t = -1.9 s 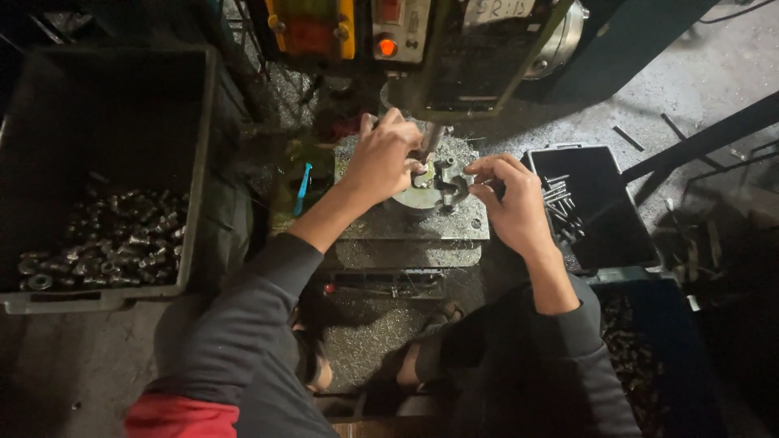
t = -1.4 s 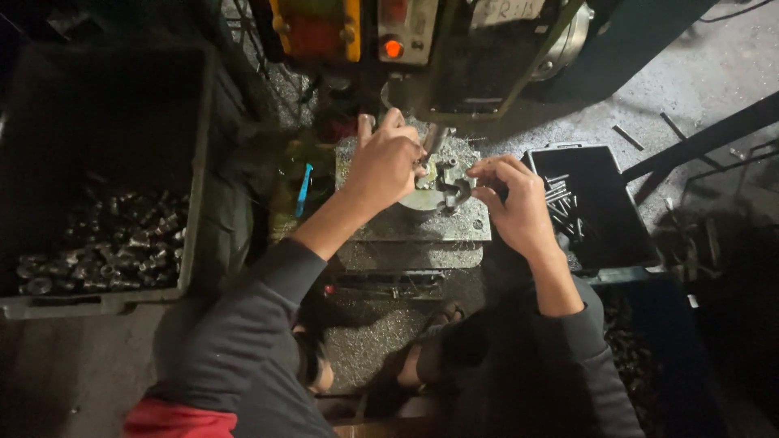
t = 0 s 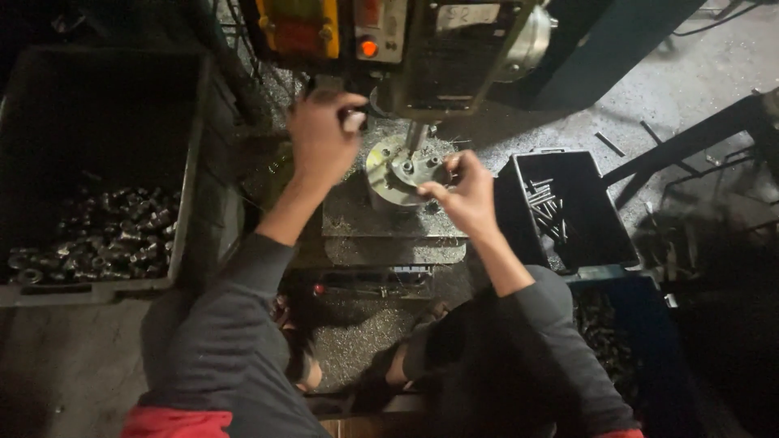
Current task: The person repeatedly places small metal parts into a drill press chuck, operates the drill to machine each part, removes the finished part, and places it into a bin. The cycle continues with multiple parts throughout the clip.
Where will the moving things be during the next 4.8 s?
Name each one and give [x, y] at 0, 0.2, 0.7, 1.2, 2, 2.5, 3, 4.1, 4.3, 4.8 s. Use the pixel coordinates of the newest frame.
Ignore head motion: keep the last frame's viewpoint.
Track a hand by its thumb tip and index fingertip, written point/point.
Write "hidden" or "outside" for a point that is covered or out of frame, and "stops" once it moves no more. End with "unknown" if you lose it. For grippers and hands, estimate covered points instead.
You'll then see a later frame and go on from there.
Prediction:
blue toothbrush: hidden hidden [286, 171] [282, 169] [263, 135] [327, 163] [370, 172] [274, 159] [282, 164] [278, 166]
drill press feed handle: hidden hidden hidden hidden hidden hidden hidden [480, 131] [483, 127] [470, 99]
curved metal fixture clamp: [415, 178] [412, 178] [403, 170] [403, 157] stops
left hand: [361, 120]/[366, 111] [328, 146]/[322, 138] [306, 193]/[274, 169] [289, 210]/[274, 178] [273, 202]/[258, 155] [326, 199]/[332, 170] [370, 205]/[371, 174] [270, 185]/[275, 186] [278, 192]/[276, 169] [181, 128]/[165, 109]
right hand: [419, 187]/[451, 170] [412, 186]/[451, 172] [403, 175]/[438, 163] [444, 165]/[459, 159] [450, 165]/[457, 157] [605, 2]/outside unknown

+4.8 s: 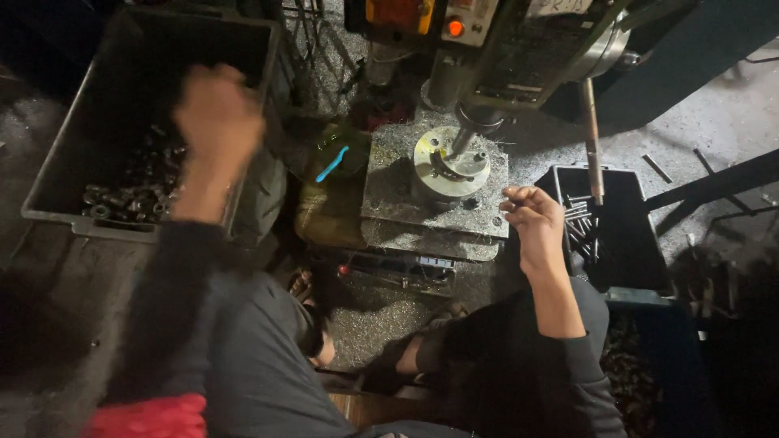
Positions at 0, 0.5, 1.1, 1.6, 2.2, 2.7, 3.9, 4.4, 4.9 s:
curved metal fixture clamp: [458, 168] [458, 168] [458, 168] [458, 168] [458, 168] [458, 168] [458, 168] [472, 167] [488, 174]
small metal bushing: hidden hidden [188, 106] [292, 94] hidden hidden hidden hidden hidden
left hand: [247, 109]/[236, 89] [163, 137]/[167, 136] [190, 113]/[183, 97] [281, 91]/[283, 80] [378, 163]/[382, 126] [372, 164]/[399, 126] [404, 160]/[434, 140] [429, 162]/[459, 125] [468, 167]/[465, 150]
right hand: [513, 219]/[522, 204] [511, 211]/[509, 201] [503, 198]/[498, 196] [498, 203]/[491, 199] [498, 211]/[495, 204] [497, 212]/[494, 205] [507, 167]/[535, 150] [476, 234]/[483, 209] [467, 221]/[490, 199]

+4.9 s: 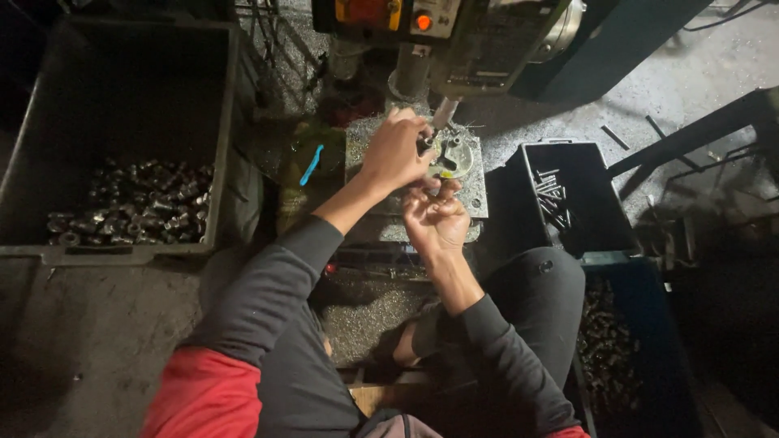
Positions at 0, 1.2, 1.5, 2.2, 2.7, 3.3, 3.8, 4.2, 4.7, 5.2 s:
curved metal fixture clamp: [454, 162] [455, 171] [445, 166] [459, 167] [459, 167] [467, 174] [460, 176] [439, 170] [431, 161] [431, 161]
small metal bushing: hidden [379, 144] [380, 145] [392, 148] [429, 142] [436, 144] [433, 160] stops
left hand: [433, 156]/[428, 140] [390, 152]/[393, 126] [389, 159]/[389, 129] [403, 159]/[402, 121] [428, 159]/[440, 118] [435, 151]/[446, 136] [417, 137]/[427, 123] [354, 157]/[326, 133] [315, 187]/[306, 162] [308, 201]/[299, 165]
right hand: [438, 211]/[459, 187] [497, 221]/[497, 189] [426, 195]/[434, 160] [444, 180]/[465, 139] [460, 199]/[473, 162] [482, 183]/[492, 164] [455, 188]/[483, 156] [429, 173]/[468, 149] [461, 166]/[489, 149] [479, 164]/[492, 154]

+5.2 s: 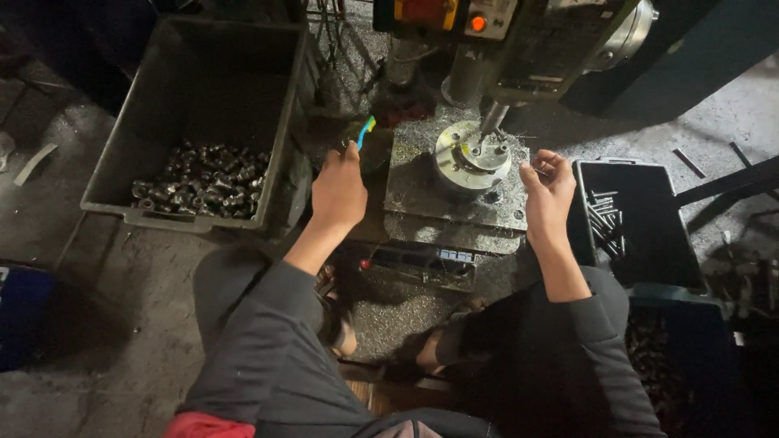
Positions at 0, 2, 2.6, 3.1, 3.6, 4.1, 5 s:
blue toothbrush: [364, 134] [441, 152] [412, 141] [358, 140] [359, 151] [345, 161] [345, 161]
drill press feed handle: hidden hidden [634, 64] [622, 97] [595, 112] stops
left hand: [354, 182]/[350, 148] [415, 187]/[433, 157] [398, 179]/[408, 139] [353, 178]/[340, 136] [365, 168]/[332, 140] [177, 155]/[165, 148] [198, 109]/[185, 93]
right hand: [525, 163]/[540, 154] outside [643, 185]/[667, 183] [635, 201]/[644, 185] [513, 199]/[512, 185] [516, 205]/[508, 199] [505, 200]/[498, 200]

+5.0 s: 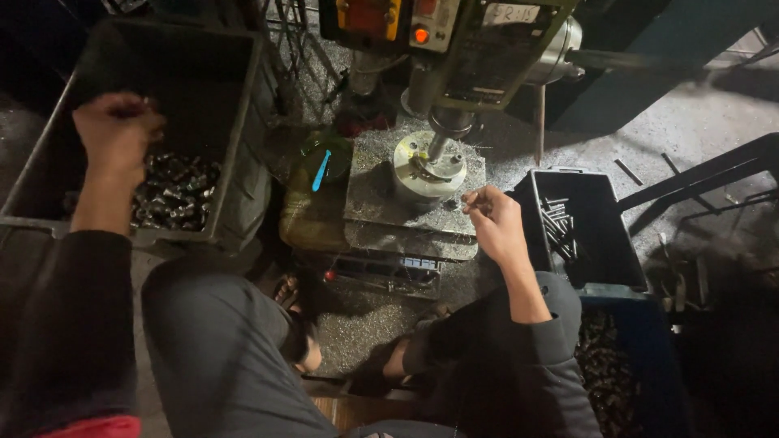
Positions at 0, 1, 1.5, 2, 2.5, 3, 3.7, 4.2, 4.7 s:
curved metal fixture clamp: [437, 169] [437, 169] [437, 169] [437, 169] [441, 170] [440, 170] [428, 170] [437, 170] [456, 171]
small metal bushing: hidden hidden hidden hidden [434, 161] [434, 161] [434, 161] [434, 161] [436, 229]
small metal bushing: [148, 107] [331, 135] [329, 142] [339, 148] [348, 155] [349, 162] [361, 161] hidden hidden
left hand: [160, 120]/[146, 103] [333, 147]/[346, 117] [342, 152]/[353, 137] [351, 161]/[361, 145] [356, 167]/[366, 151] [355, 170]/[364, 159] [368, 164]/[381, 156] [409, 173]/[419, 127] [436, 168]/[434, 155]
right hand: [473, 209]/[467, 210] [481, 214]/[474, 206] [487, 209]/[493, 188] [468, 203]/[470, 183] [454, 185]/[459, 148] [450, 194]/[448, 146] [406, 253]/[409, 204] [440, 253]/[444, 209] [440, 227]/[462, 205]

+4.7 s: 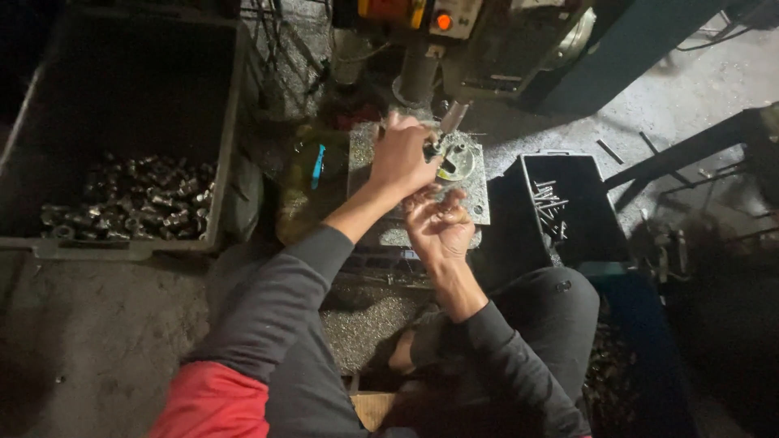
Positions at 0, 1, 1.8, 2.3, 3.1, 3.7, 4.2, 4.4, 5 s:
blue toothbrush: [318, 165] [318, 165] [318, 165] [318, 165] [318, 165] [322, 157] [326, 151] [323, 147] [311, 124]
curved metal fixture clamp: [456, 159] [463, 175] [463, 175] [463, 175] [460, 175] [444, 164] [444, 157] stops
small metal bushing: hidden [388, 156] [421, 160] [461, 149] stops
left hand: [436, 157]/[434, 144] [378, 162]/[397, 132] [404, 167]/[425, 148] [450, 158]/[453, 145] [423, 132]/[437, 115] [380, 137]/[367, 120] [334, 182]/[309, 153] [325, 192]/[313, 154] [312, 182]/[302, 140]
right hand: [445, 217]/[465, 194] [615, 283]/[634, 277] [510, 162]/[527, 143] [507, 170]/[508, 160] [467, 186]/[488, 146] [440, 171]/[479, 146] [471, 151]/[504, 132] [481, 151]/[501, 140] [475, 157]/[481, 146]

